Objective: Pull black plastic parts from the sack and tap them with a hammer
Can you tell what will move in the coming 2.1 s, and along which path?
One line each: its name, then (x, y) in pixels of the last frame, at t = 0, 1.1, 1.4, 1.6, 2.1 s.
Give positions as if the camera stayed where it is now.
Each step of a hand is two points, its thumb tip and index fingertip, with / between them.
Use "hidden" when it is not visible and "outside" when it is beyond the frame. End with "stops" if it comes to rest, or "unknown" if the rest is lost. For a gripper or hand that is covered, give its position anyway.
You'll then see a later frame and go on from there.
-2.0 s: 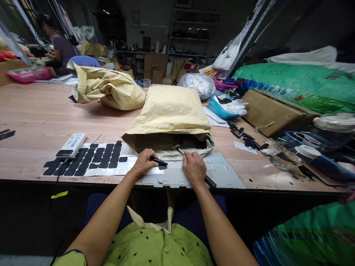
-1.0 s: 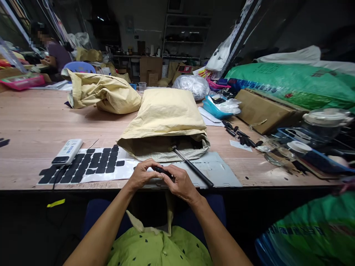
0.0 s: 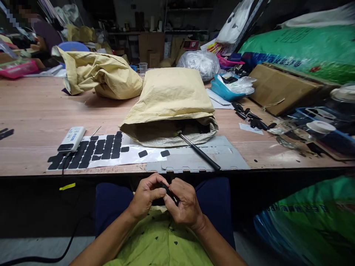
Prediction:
black plastic part: (169, 191) (168, 184) (168, 182) (168, 182) (167, 186)
left hand: (169, 190)/(167, 186) (161, 187)/(159, 180) (166, 191)/(162, 184) (168, 193)/(163, 186) (165, 195)/(167, 185)
right hand: (167, 193)/(172, 202) (166, 188)/(166, 178) (167, 185)/(165, 177) (166, 184)/(163, 181) (164, 191)/(170, 197)

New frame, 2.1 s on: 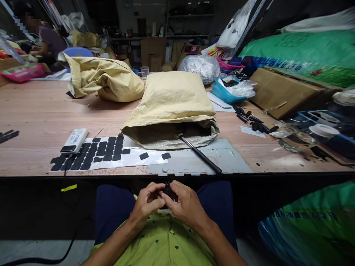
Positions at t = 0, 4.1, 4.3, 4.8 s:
small hammer with black handle: (200, 154) (199, 153) (199, 153) (193, 151)
black plastic part: hidden hidden (154, 135) (165, 144)
left hand: (166, 198)/(168, 187) (152, 137)/(151, 135) (155, 139)/(155, 131) (166, 147)/(166, 143)
right hand: (165, 194)/(171, 200) (192, 148)/(193, 146) (192, 148)/(193, 146) (192, 150)/(188, 150)

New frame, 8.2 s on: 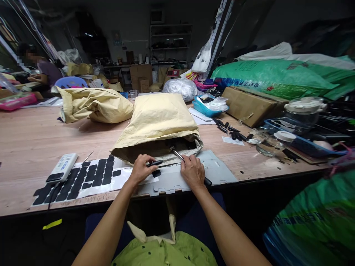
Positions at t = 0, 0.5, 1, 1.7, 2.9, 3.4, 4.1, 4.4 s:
small hammer with black handle: (190, 166) (183, 171) (174, 186) (179, 184) (191, 168) stops
black plastic part: (154, 163) (156, 171) (156, 171) (157, 172) (156, 211) hidden hidden hidden
left hand: (156, 165)/(156, 162) (158, 175)/(157, 170) (157, 175)/(157, 171) (158, 175)/(157, 171) (157, 221)/(159, 212) unknown
right hand: (183, 162)/(183, 157) (182, 170)/(178, 163) (172, 186)/(166, 173) (178, 183)/(172, 172) (186, 165)/(184, 160) stops

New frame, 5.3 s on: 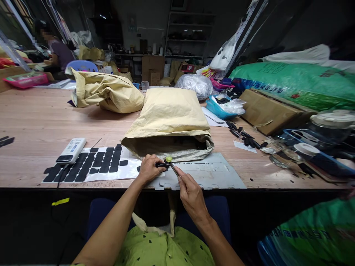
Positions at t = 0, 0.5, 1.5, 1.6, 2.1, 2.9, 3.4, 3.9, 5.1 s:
small hammer with black handle: (181, 180) (190, 168) (195, 167) (196, 167) (196, 167) (196, 167) (183, 172) (179, 177) (196, 166)
black plastic part: (161, 165) (162, 165) (162, 186) (162, 201) hidden hidden hidden hidden hidden
black plastic part: hidden hidden hidden hidden hidden (162, 162) (163, 163) (160, 162) (162, 172)
left hand: (165, 168)/(165, 164) (164, 168)/(164, 164) (166, 193)/(167, 187) (161, 206)/(165, 201) (171, 143)/(171, 145) (160, 164)/(160, 161) (162, 166)/(161, 162) (161, 166)/(161, 162) (161, 176)/(162, 172)
right hand: (180, 178)/(174, 166) (188, 164)/(184, 156) (187, 161)/(186, 156) (187, 161)/(186, 156) (187, 161)/(186, 157) (187, 160)/(187, 157) (181, 167)/(178, 166) (177, 173)/(171, 163) (186, 158)/(185, 153)

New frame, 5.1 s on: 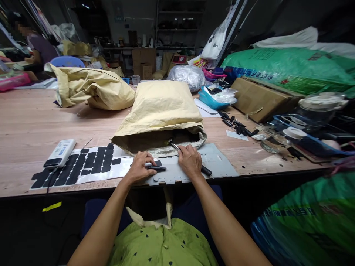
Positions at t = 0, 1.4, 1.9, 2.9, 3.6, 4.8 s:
small hammer with black handle: (190, 158) (189, 157) (190, 158) (173, 171) (175, 174) (190, 162)
black plastic part: hidden hidden (155, 159) (154, 158) (154, 159) (155, 193)
right hand: (180, 151)/(179, 147) (180, 151)/(179, 148) (180, 151)/(179, 148) (170, 167)/(164, 159) (173, 169)/(167, 160) (180, 155)/(179, 150)

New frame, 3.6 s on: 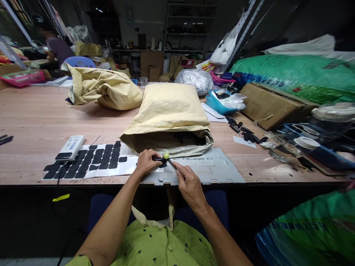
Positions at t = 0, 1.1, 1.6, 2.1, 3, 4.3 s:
small hammer with black handle: (181, 175) (196, 165) (196, 165) (196, 165) (189, 163) (180, 173)
black plastic part: (160, 160) (160, 192) hidden hidden hidden hidden
left hand: (160, 162)/(161, 158) (159, 197)/(161, 192) (179, 139)/(175, 142) (184, 137)/(179, 140) (161, 162)/(161, 158) (160, 162)/(162, 158)
right hand: (179, 170)/(173, 161) (186, 157)/(185, 152) (186, 157)/(185, 153) (186, 157)/(185, 153) (185, 158)/(182, 155) (179, 171)/(173, 161)

